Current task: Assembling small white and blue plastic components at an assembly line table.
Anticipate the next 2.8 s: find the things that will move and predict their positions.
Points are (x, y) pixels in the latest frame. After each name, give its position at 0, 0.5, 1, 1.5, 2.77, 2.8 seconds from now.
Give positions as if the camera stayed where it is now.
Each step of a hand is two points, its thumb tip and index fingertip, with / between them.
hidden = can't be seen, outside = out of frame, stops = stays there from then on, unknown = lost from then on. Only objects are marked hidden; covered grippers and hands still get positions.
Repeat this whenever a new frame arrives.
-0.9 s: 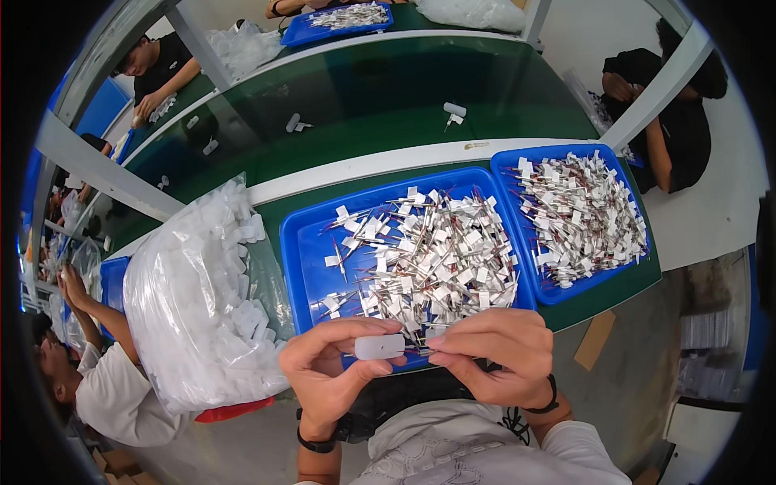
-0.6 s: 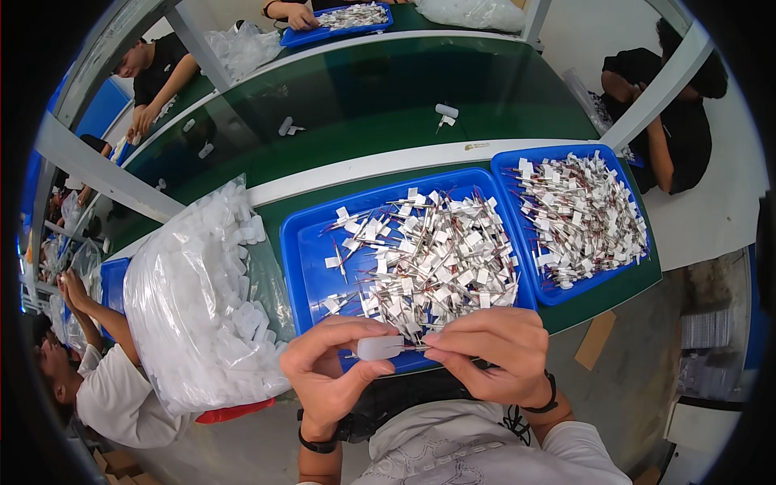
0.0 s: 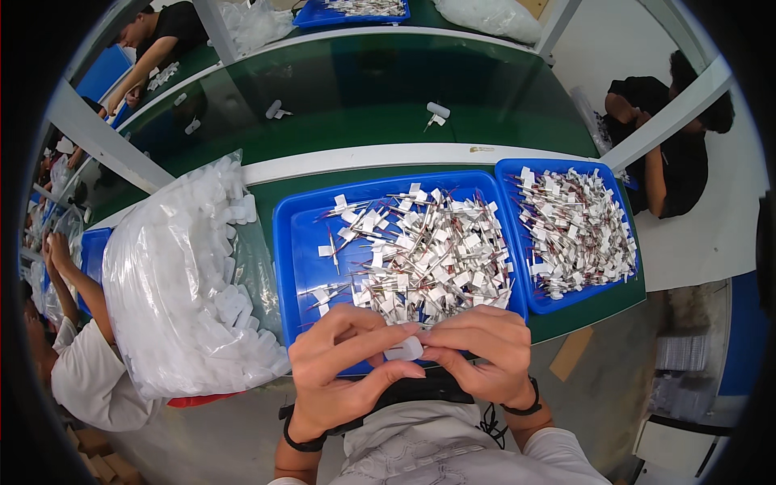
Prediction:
translucent white plastic housing: (404, 349) (389, 354) (394, 356) (283, 202) (232, 132) (232, 132)
thin wired component with white tag: (426, 343) (410, 353) (410, 354) (312, 205) (226, 128) (226, 128)
left hand: (421, 366)/(411, 325) (407, 364)/(392, 332) (401, 356)/(398, 339) (302, 229)/(278, 194) (252, 341)/(251, 326) (252, 342)/(252, 328)
right hand: (423, 351)/(425, 338) (420, 355)/(421, 347) (427, 352)/(435, 353) (479, 313)/(485, 277) (404, 282)/(395, 277) (403, 284)/(393, 279)

